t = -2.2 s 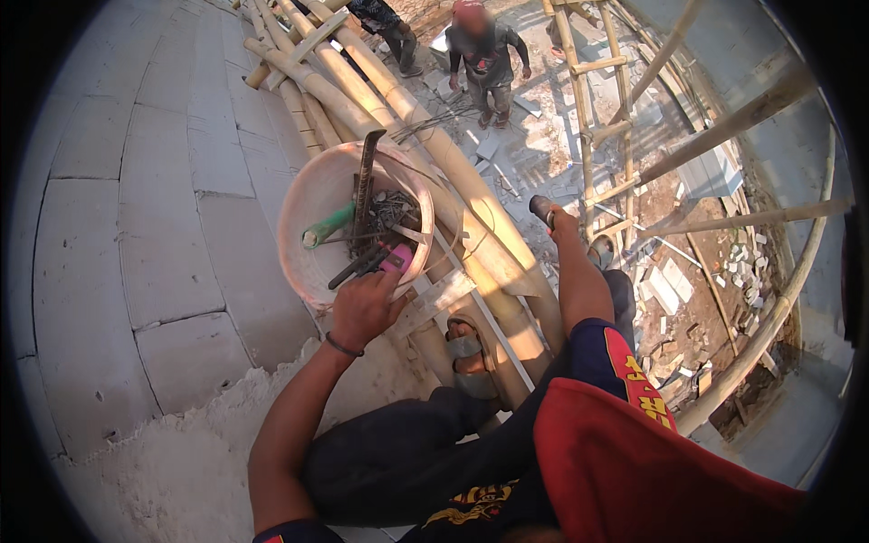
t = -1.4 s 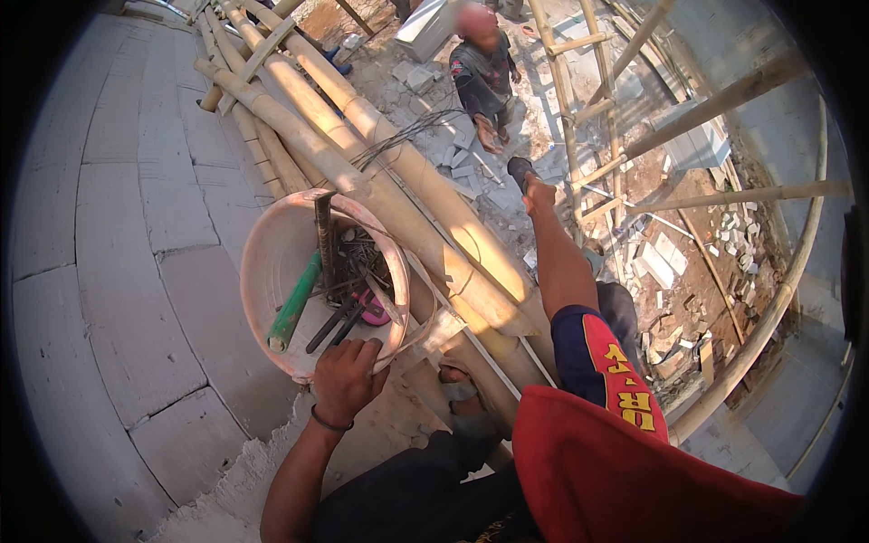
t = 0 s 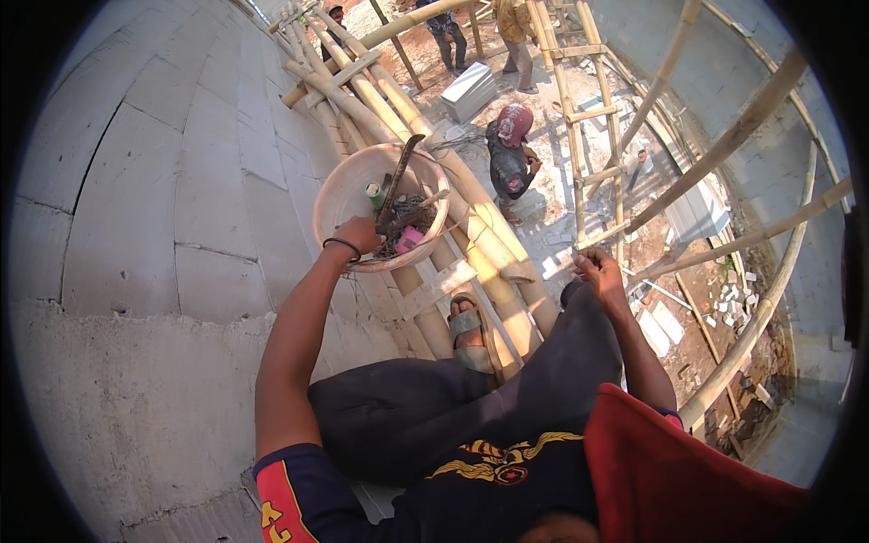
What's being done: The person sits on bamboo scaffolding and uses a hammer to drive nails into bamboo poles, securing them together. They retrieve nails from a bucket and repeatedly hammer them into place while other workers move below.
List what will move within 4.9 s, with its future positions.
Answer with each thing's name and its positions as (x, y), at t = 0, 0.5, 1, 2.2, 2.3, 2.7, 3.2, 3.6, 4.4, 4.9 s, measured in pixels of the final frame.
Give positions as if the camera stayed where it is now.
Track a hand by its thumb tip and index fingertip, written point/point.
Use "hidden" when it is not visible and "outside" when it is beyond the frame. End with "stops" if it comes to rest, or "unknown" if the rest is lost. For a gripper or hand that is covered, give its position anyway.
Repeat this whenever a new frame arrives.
green-handled claw hammer: (375, 198) (375, 198) (375, 198) (324, 162) (329, 165) (356, 187) (356, 187) (356, 187) (348, 186) (348, 184)
long black-handled pincers: (382, 242) hidden hidden (308, 209) (312, 207) (315, 216) stops
short metal rod: (432, 200) (432, 200) (432, 200) (392, 158) (380, 160) (326, 137) (336, 171) (319, 174) stops
left hand: (382, 242)/(368, 240) (384, 245)/(359, 247) (351, 241)/(345, 241) (364, 172)/(365, 152) (373, 172)/(373, 157) (340, 150)/(339, 150) (339, 141)/(336, 148) (347, 154)/(329, 131) (342, 153)/(296, 139) (344, 153)/(298, 137)
right hand: (581, 258)/(578, 257) (507, 276)/(504, 273) (457, 251)/(460, 241) (419, 197)/(429, 198) (404, 197)/(414, 199) (381, 111)/(382, 97) (405, 185)/(404, 186) (430, 211)/(432, 208) (447, 213)/(447, 213) (440, 218)/(441, 210)

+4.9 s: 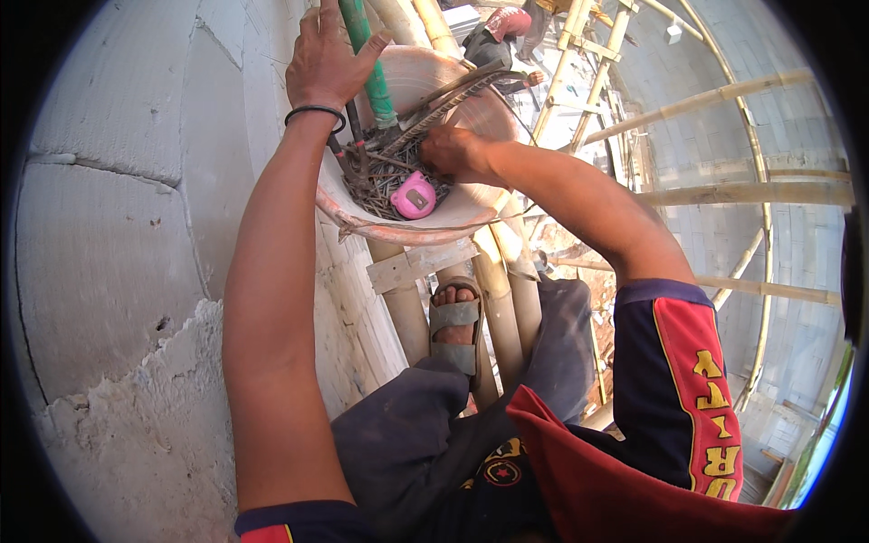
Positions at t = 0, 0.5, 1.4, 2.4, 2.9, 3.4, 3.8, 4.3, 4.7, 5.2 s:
green-handled claw hammer: (376, 87) (378, 56) (399, 85) (442, 99) (505, 100) (559, 357) (537, 346) stops
flat wooden slat: (422, 262) (422, 262) (422, 262) (422, 262) (422, 262) (422, 262) (423, 252) (424, 242) (425, 248) (496, 277)
small steel nail: hidden (510, 69) outside (272, 55) (283, 24) hidden hidden hidden hidden hidden
left hand: (379, 39)/outside (503, 66)/(507, 63) outside (272, 45)/(265, 52) (289, 11)/(284, 18) (544, 170)/(549, 162) (465, 253)/(462, 244) (400, 269)/(381, 244) (401, 271)/(388, 251) (464, 288)/(457, 271)
right hand: (439, 168)/(440, 157) (519, 70)/(522, 62) (416, 177)/(422, 169) (496, 96)/(496, 87) (523, 168)/(539, 160) (553, 361)/(560, 346) (532, 341)/(533, 338) (481, 256)/(508, 236) (489, 247)/(500, 229) (490, 232)/(480, 223)

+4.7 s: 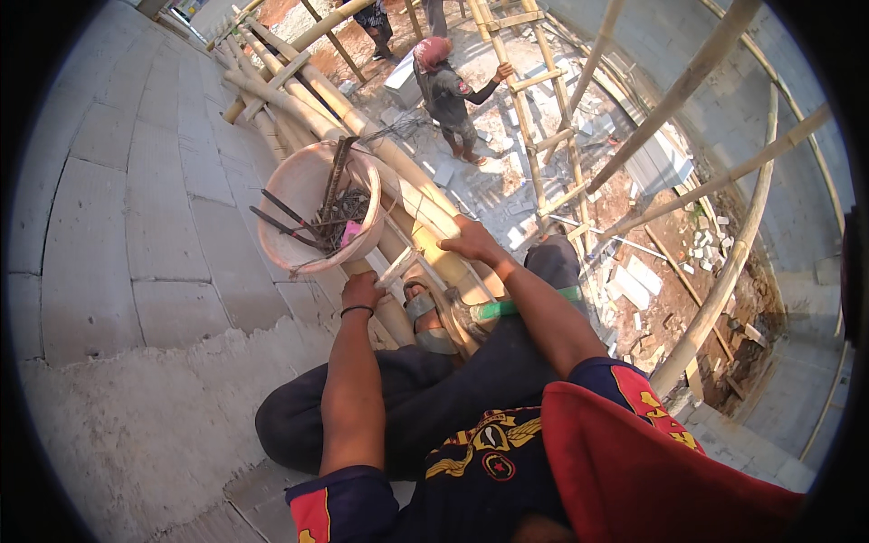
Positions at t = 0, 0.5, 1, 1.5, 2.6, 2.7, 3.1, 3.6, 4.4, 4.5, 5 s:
flat wooden slat: (396, 269) (445, 266) (458, 256) (457, 250) (460, 239) (459, 238) (445, 248) (441, 250) (436, 248) (438, 248) (435, 255)
left hand: (388, 293)/(375, 282) (428, 286)/(420, 275) (453, 272)/(442, 261) (448, 262)/(437, 253) (458, 246)/(441, 242) (457, 245)/(439, 242) (445, 255)/(427, 252) (443, 254)/(425, 249) (440, 249)/(417, 249) (441, 250)/(419, 251) (441, 257)/(418, 254)
right hand: (443, 246)/(453, 227) (434, 234)/(435, 231) (438, 232)/(443, 228) (427, 234)/(435, 231) (433, 227)/(445, 219) (432, 227)/(445, 215) (416, 232)/(430, 223) stops

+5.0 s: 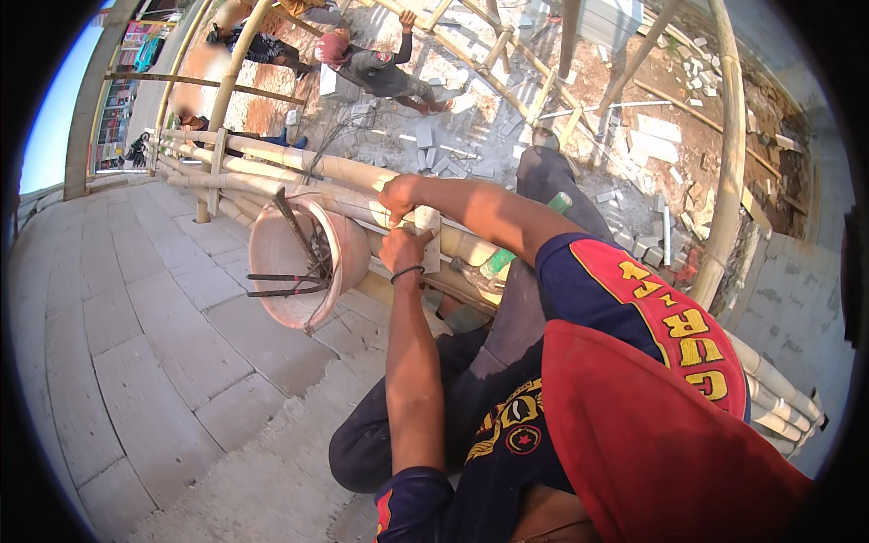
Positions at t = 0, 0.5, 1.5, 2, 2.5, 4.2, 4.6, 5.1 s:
small steel nail: hidden hidden hidden hidden hidden (394, 236) (400, 227) (420, 211)
left hand: (433, 233)/(412, 241) (426, 236)/(416, 240) (428, 235)/(416, 242) (418, 231)/(408, 238) (423, 235)/(412, 244) (397, 237)/(389, 233) (402, 223)/(398, 225) (421, 214)/(419, 212)
right hand: (397, 228)/(407, 211) (393, 230)/(402, 212) (392, 229)/(400, 212) (384, 226)/(401, 212) (388, 227)/(402, 213) (437, 224)/(422, 216) (437, 219)/(422, 202) (436, 219)/(412, 192)

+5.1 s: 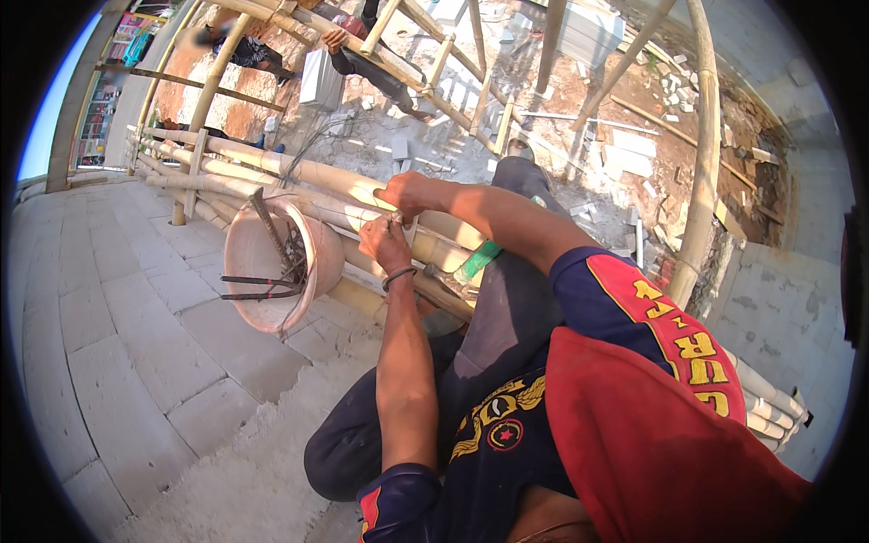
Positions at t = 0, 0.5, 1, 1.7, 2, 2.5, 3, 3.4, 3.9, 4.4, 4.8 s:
green-handled claw hammer: (481, 258) (481, 258) (481, 258) (481, 258) (481, 258) (481, 258) (481, 258) (487, 238) (471, 228) (434, 209) (442, 208)
flat wooden slat: (407, 233) (406, 233) (407, 232) (407, 224) (403, 223) (406, 223) (404, 219) (413, 211) stops
left hand: (396, 220)/(394, 218) (395, 221)/(392, 221) (401, 224)/(399, 220) (408, 232)/(408, 226) (408, 234)/(410, 227) (408, 229)/(408, 224) (403, 224)/(399, 216) stops
right hand: (411, 226)/(388, 199) (411, 224)/(393, 198) (410, 226)/(394, 199) (412, 220)/(399, 200) (412, 223)/(400, 201) (414, 218)/(401, 201) (415, 222)/(398, 198) (475, 266)/(479, 256) (499, 241)/(492, 223) (471, 221)/(457, 207) (471, 219)/(467, 202)

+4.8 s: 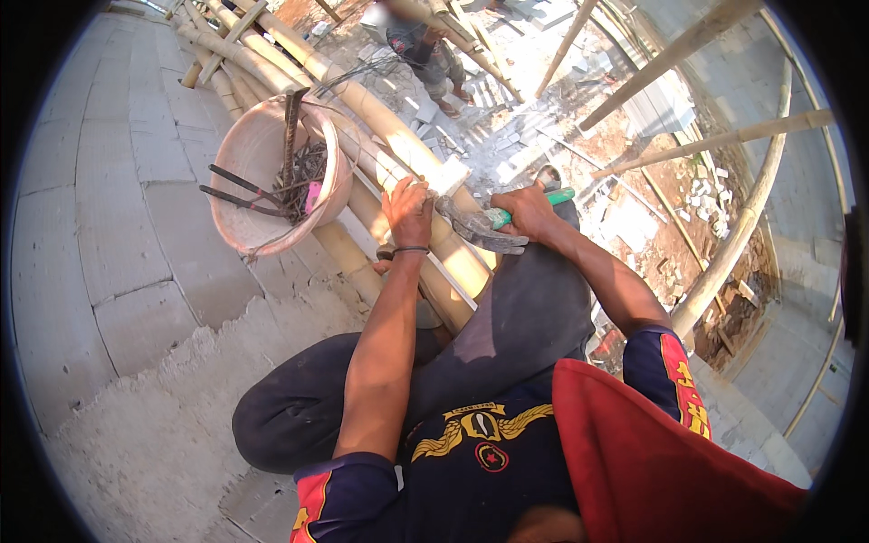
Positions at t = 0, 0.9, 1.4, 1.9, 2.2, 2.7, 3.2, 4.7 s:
left hand: (430, 201)/(429, 191) (429, 200)/(430, 189) (429, 201)/(430, 190) (425, 201)/(390, 184) (424, 207)/(398, 213) (418, 213)/(404, 214) (421, 215)/(407, 218) (420, 219)/(409, 220)
right hand: (496, 227)/(501, 210) (491, 216)/(500, 204) (489, 217)/(500, 202) (493, 217)/(496, 206) (491, 218)/(495, 207) (493, 220)/(495, 208) (508, 214)/(506, 200) (506, 223)/(506, 213)

